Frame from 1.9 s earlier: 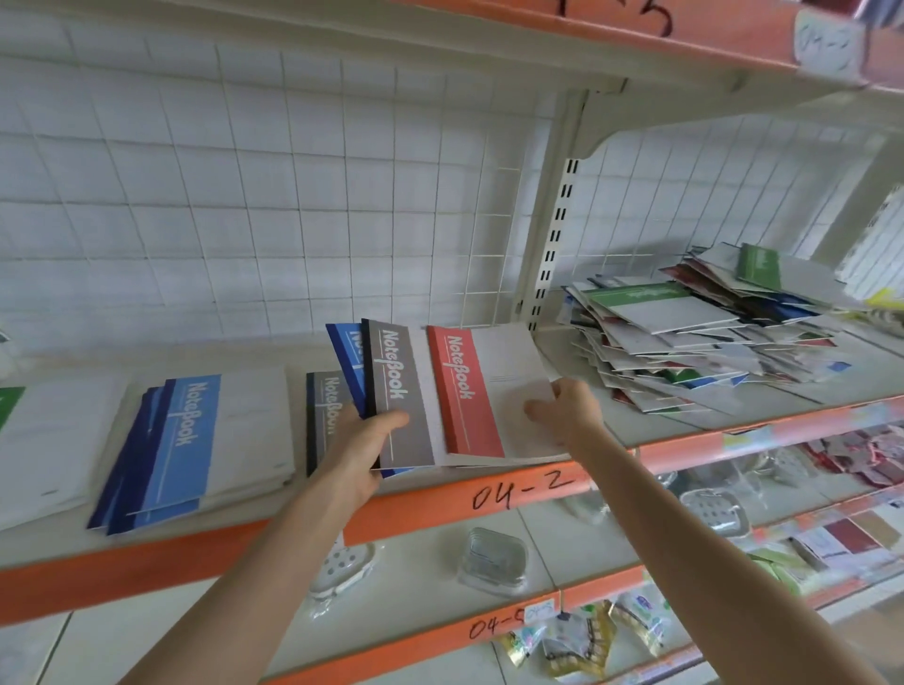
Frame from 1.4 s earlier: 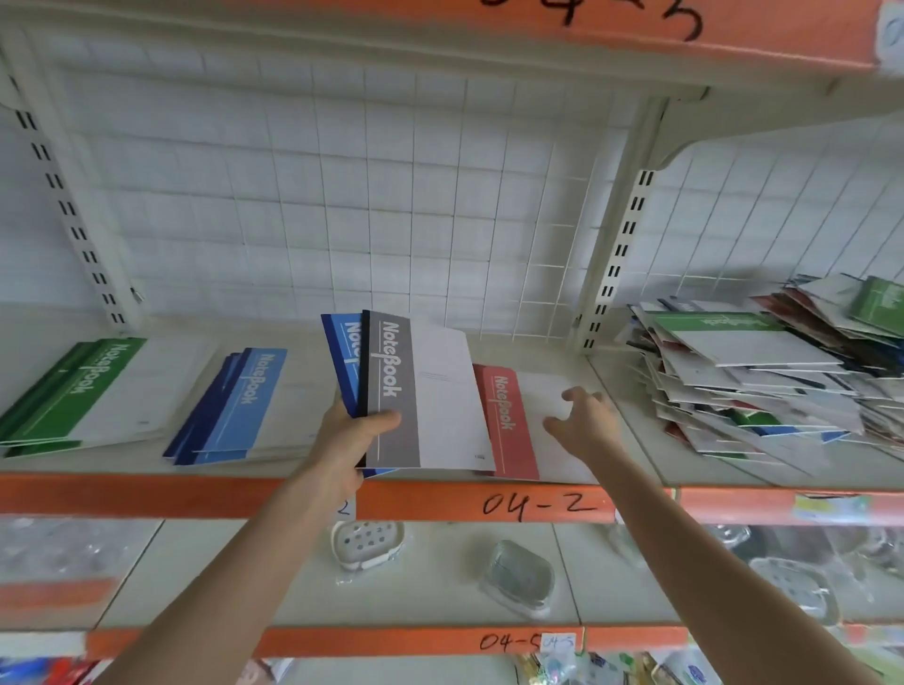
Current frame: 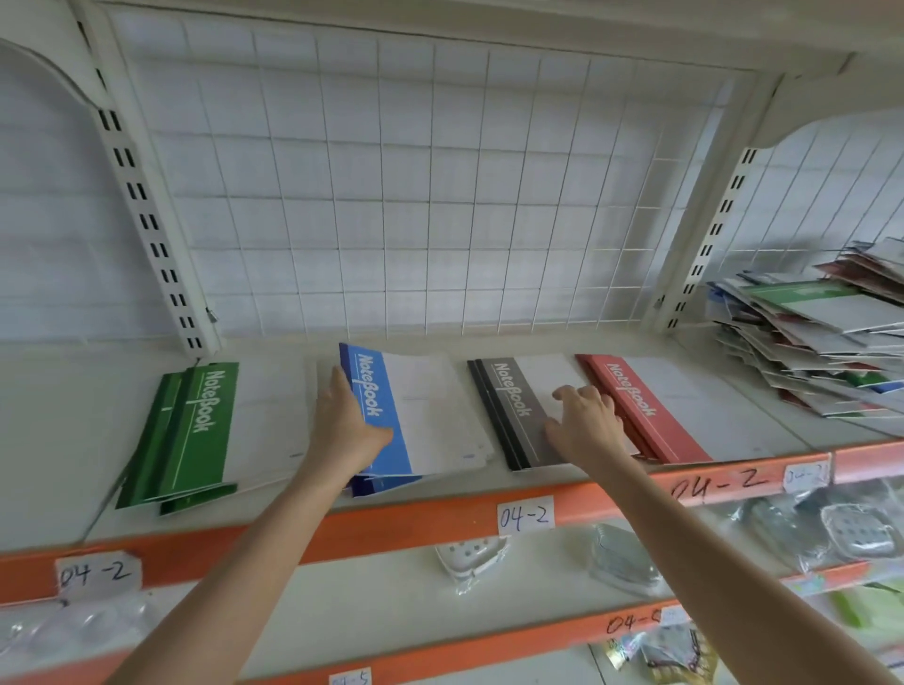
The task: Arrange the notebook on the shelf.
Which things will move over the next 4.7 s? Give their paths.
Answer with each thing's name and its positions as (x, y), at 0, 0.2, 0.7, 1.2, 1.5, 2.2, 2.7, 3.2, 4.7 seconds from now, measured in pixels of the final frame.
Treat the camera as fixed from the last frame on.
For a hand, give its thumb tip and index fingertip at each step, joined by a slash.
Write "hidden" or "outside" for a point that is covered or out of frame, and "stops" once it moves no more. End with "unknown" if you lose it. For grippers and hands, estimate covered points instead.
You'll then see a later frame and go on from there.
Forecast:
green and white notebook: (833, 302) (833, 302) (833, 302) (833, 302) (833, 302) (797, 314) (738, 337) (754, 335) (716, 382)
gray and white notebook: hidden hidden hidden hidden hidden outside (880, 297) (872, 297) (759, 349)
blue and white notebook: hidden hidden hidden hidden hidden hidden (821, 312) (821, 312) (865, 304)
left hand: (386, 428)/(362, 387) (407, 433)/(391, 388) (448, 440)/(430, 416) (599, 413)/(575, 382) (710, 381)/(681, 350) (722, 316)/(751, 343) (737, 363)/(740, 347) (766, 356)/(751, 327) (710, 343)/(701, 343)
right hand: (551, 418)/(555, 390) (534, 419)/(536, 402) (541, 413)/(546, 393) (676, 396)/(680, 381) (820, 323)/(822, 313) (865, 353)/(859, 351) (836, 330)/(831, 319) (854, 318)/(847, 319) (844, 300)/(836, 304)

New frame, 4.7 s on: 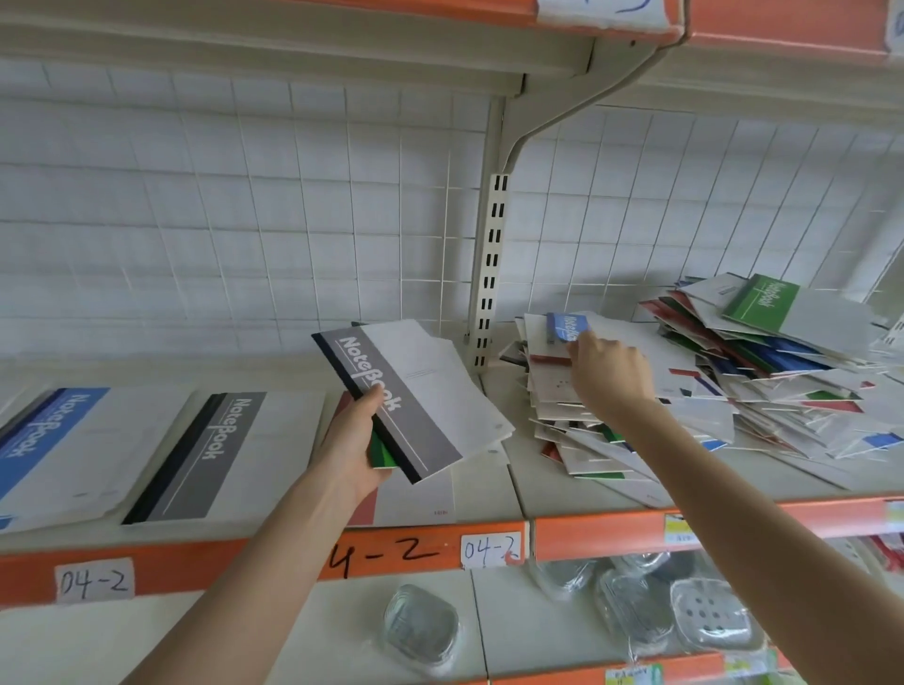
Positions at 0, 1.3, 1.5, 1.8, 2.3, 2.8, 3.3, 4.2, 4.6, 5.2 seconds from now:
green and white notebook: (424, 431) (366, 460) (375, 457) (379, 469) (390, 478) (367, 471) (349, 464) (367, 468) (383, 471) (368, 490)
blue and white notebook: (614, 346) (408, 410) (434, 415) (443, 421) (453, 433) (424, 425) (362, 430) (366, 427) (379, 428) (365, 446)
red and white notebook: hidden (609, 352) (589, 318) (526, 343) (560, 368) (556, 366) (412, 409) (428, 414) (445, 417) (433, 435)
green and white notebook: hidden hidden hidden hidden (659, 364) (659, 364) (659, 364) (586, 344) (593, 346) (608, 353)
left hand: (390, 386)/(392, 385) (394, 407)/(381, 393) (406, 399)/(397, 399) (412, 399)/(410, 405) (427, 412)/(421, 425) (402, 407)/(397, 413) (365, 388)/(364, 397) (394, 409)/(378, 391) (410, 414)/(397, 397) (396, 429)/(383, 416)
right hand: (583, 341)/(587, 345) (571, 324)/(565, 318) (562, 291)/(546, 294) (544, 343)/(541, 350) (617, 431)/(605, 425) (573, 413)/(562, 397) (381, 461)/(380, 421) (570, 355)/(591, 349) (579, 352)/(586, 352) (613, 379)/(617, 369)

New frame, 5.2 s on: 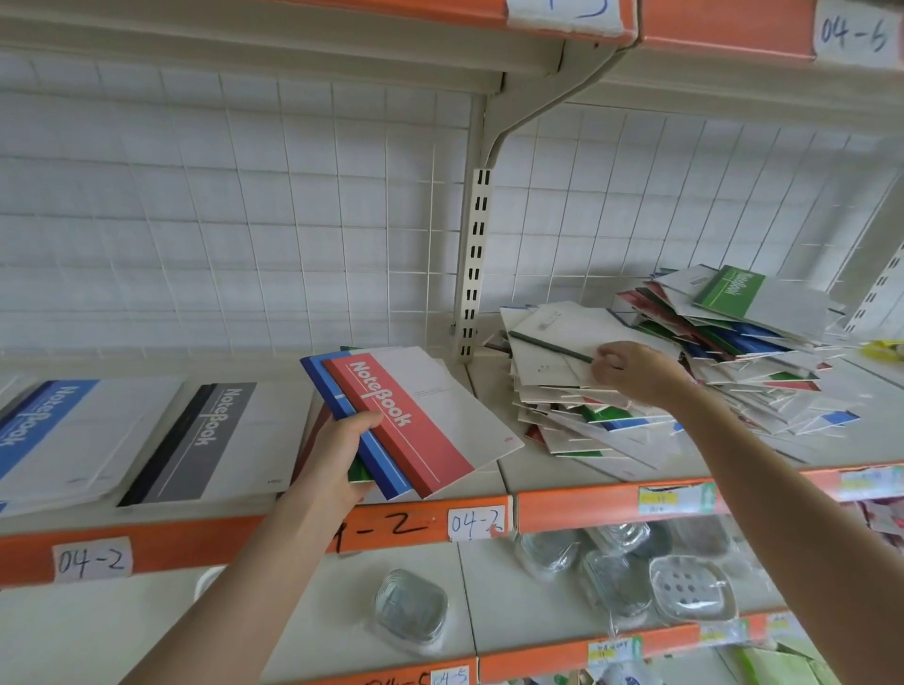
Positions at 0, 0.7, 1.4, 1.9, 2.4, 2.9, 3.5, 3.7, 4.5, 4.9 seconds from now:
green and white notebook: (359, 469) (377, 471) (372, 470) (331, 493) (317, 509) hidden hidden hidden hidden hidden
blue and white notebook: (356, 428) (381, 430) (376, 431) (347, 445) (342, 466) (230, 442) outside outside outside (50, 390)
red and white notebook: (421, 417) (442, 422) (441, 420) (403, 440) (395, 470) (286, 436) outside outside outside outside
green and white notebook: (586, 339) (595, 343) (590, 317) (518, 429) (476, 452) (349, 411) (70, 423) outside outside outside
left hand: (386, 411)/(372, 399) (409, 415)/(398, 405) (404, 415)/(394, 405) (383, 419)/(380, 410) (382, 431)/(394, 440) (279, 430)/(276, 424) (6, 448)/outside outside outside outside
right hand: (591, 363)/(596, 354) (645, 389)/(638, 363) (685, 283)/(672, 291) (547, 323)/(536, 333) (473, 336)/(463, 340) (405, 366)/(410, 341) (122, 412)/(151, 380) (37, 418)/(77, 406) (9, 405)/(41, 371) (56, 405)/(77, 372)

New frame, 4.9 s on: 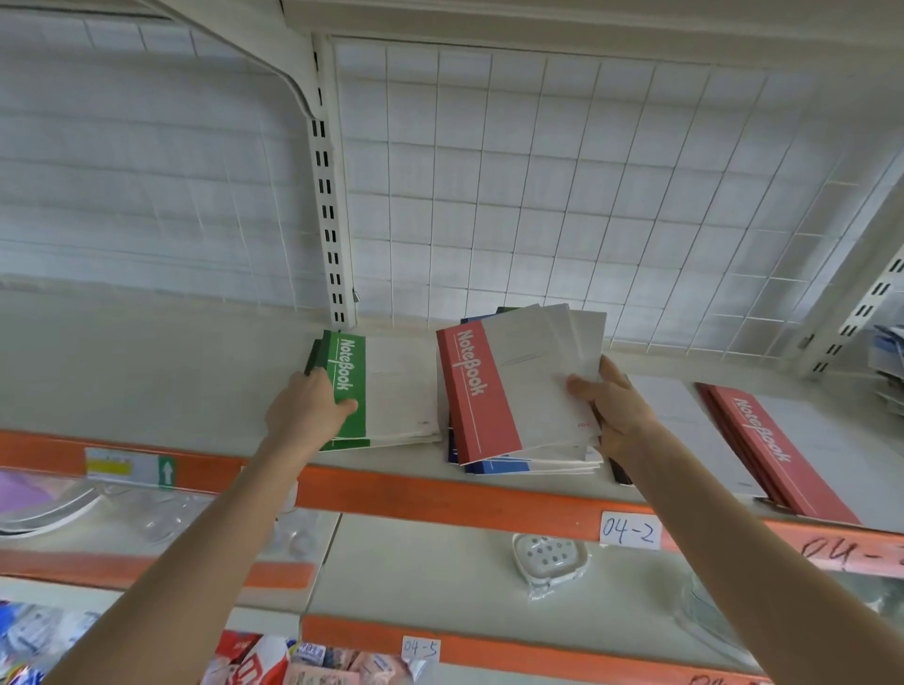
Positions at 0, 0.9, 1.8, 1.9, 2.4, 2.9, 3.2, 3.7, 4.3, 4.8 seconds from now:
green and white notebook: hidden (478, 308) (634, 334) (642, 339) (631, 351) (590, 330) (608, 338) (628, 312) (582, 382) (541, 398)
gray and white notebook: hidden hidden hidden hidden hidden hidden (648, 411) (657, 386) (670, 407) (676, 434)
blue and white notebook: (544, 367) (440, 390) (705, 424) (717, 431) (735, 453) (656, 422) (560, 401) (524, 414) (520, 406) (520, 406)
red and white notebook: (508, 384) (510, 394) (812, 454) (822, 460) stops
left hand: (352, 398)/(327, 398) (466, 386)/(464, 378) (667, 437)/(659, 412) (677, 449)/(670, 421) (699, 460)/(686, 435) (605, 427)/(604, 413) (523, 407)/(526, 399) (489, 412)/(456, 399) (619, 396)/(617, 382) (533, 417)/(527, 388)
right hand: (559, 383)/(562, 354) (555, 416)/(550, 413) (869, 475)/(874, 469) (872, 476)/(881, 464) (795, 440)/(785, 463) (690, 426)/(688, 419) (677, 412)/(672, 406) (707, 396)/(704, 389) (691, 424)/(689, 421) (702, 436)/(711, 415)

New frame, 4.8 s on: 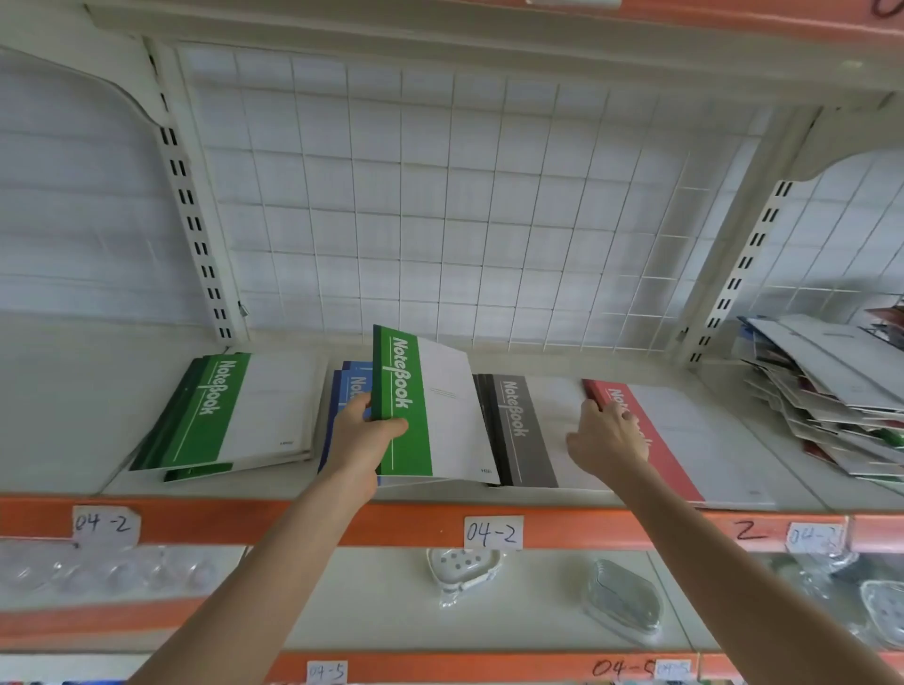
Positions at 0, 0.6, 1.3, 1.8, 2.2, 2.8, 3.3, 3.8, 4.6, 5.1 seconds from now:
green and white notebook: (431, 405) (273, 410) (273, 404) (273, 404) hidden hidden hidden hidden hidden hidden
blue and white notebook: (847, 356) (847, 356) (847, 356) (847, 356) (873, 361) (797, 321) (706, 363) (710, 381) (688, 392) (735, 438)
gray and white notebook: (805, 362) (805, 362) (805, 362) (805, 362) (805, 362) (837, 364) (867, 367) (859, 343) (802, 362) (706, 374)
left hand: (404, 427)/(399, 399) (235, 434)/(200, 395) (301, 423)/(298, 408) (590, 403)/(577, 378) (776, 411)/(745, 391) (838, 379)/(801, 377) (746, 373)/(733, 357) (755, 387)/(733, 376) (767, 386)/(751, 383) (750, 399)/(756, 386)
right hand: (575, 433)/(587, 411) (398, 418)/(408, 394) (447, 424)/(457, 402) (708, 409)/(717, 390) (876, 394)/(894, 386) outside (849, 425)/(838, 395) outside outside (842, 380)/(841, 369)

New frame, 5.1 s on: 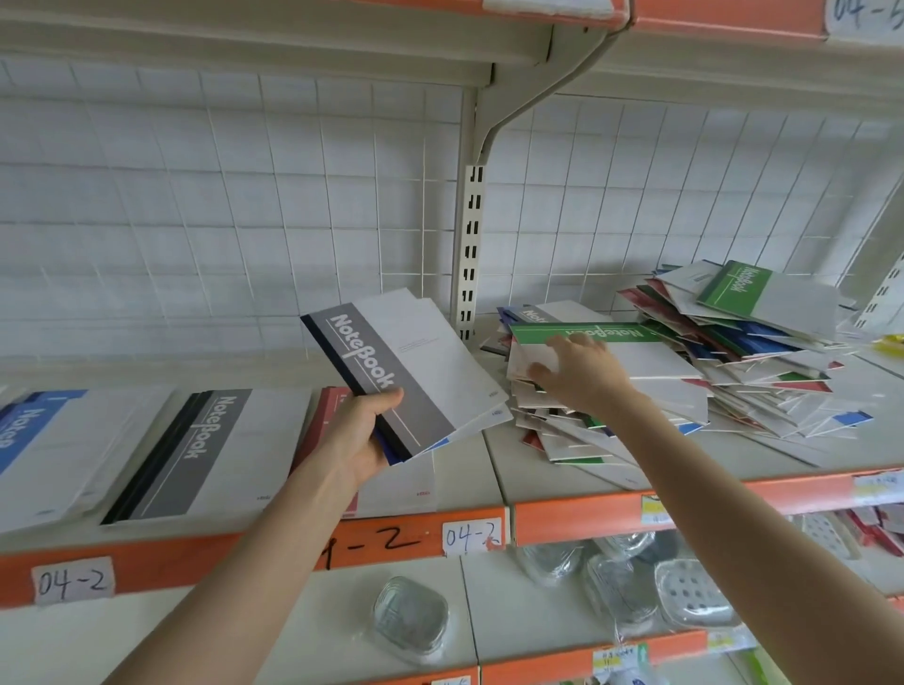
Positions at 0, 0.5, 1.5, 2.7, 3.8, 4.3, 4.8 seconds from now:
blue and white notebook: (445, 435) (445, 456) (404, 455) hidden (374, 453) (409, 452) (285, 482)
gray and white notebook: (403, 370) (403, 391) (341, 390) (356, 369) (345, 366) (353, 363) (252, 373)
green and white notebook: (600, 349) (597, 349) (414, 393) (375, 366) (363, 356) (372, 360) (247, 381)
red and white notebook: hidden hidden (598, 362) (443, 401) (446, 401) (437, 412) (332, 462)
gray and white notebook: hidden hidden (580, 327) (580, 327) (590, 316) (471, 358) (318, 386)
left hand: (409, 393)/(409, 379) (389, 403)/(389, 389) (377, 408)/(383, 391) (381, 373)/(401, 394) (405, 388)/(402, 391) (411, 369)/(420, 385) (328, 403)/(323, 400)
right hand: (533, 363)/(548, 352) (576, 342)/(577, 359) (502, 402)/(489, 390) (502, 428)/(477, 422) (619, 353)/(613, 346) (487, 411)/(487, 397) (396, 396)/(396, 385)

